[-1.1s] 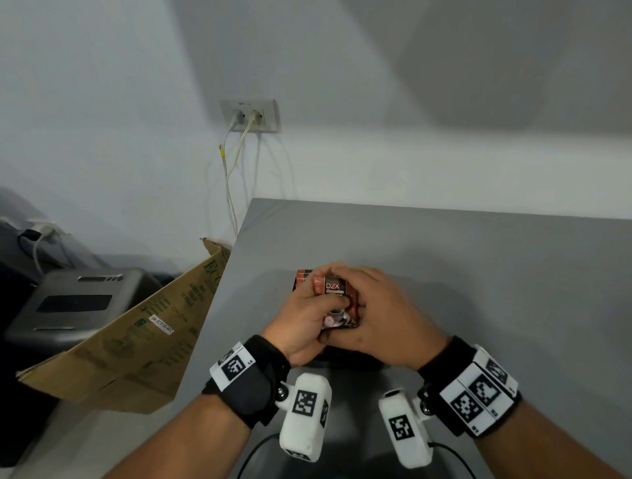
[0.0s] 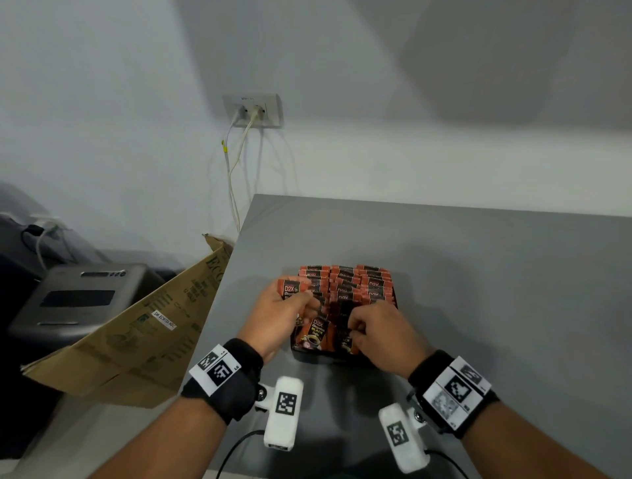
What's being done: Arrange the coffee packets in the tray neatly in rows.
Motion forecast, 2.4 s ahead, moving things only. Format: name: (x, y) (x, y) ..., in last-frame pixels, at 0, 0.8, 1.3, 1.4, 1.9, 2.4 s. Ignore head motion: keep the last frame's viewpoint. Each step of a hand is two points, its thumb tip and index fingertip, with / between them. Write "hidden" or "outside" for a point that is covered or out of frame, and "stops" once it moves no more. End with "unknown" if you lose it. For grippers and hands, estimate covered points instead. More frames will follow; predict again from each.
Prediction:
left hand: (307, 295)/(313, 288) (334, 314)/(328, 296) (310, 316)/(321, 305) (311, 320)/(326, 305) (315, 316)/(325, 315) (335, 307)/(332, 276)
right hand: (350, 328)/(346, 330) (370, 293)/(368, 292) (377, 344)/(374, 334) (374, 346)/(371, 323) (373, 344)/(365, 328) (360, 315)/(370, 278)

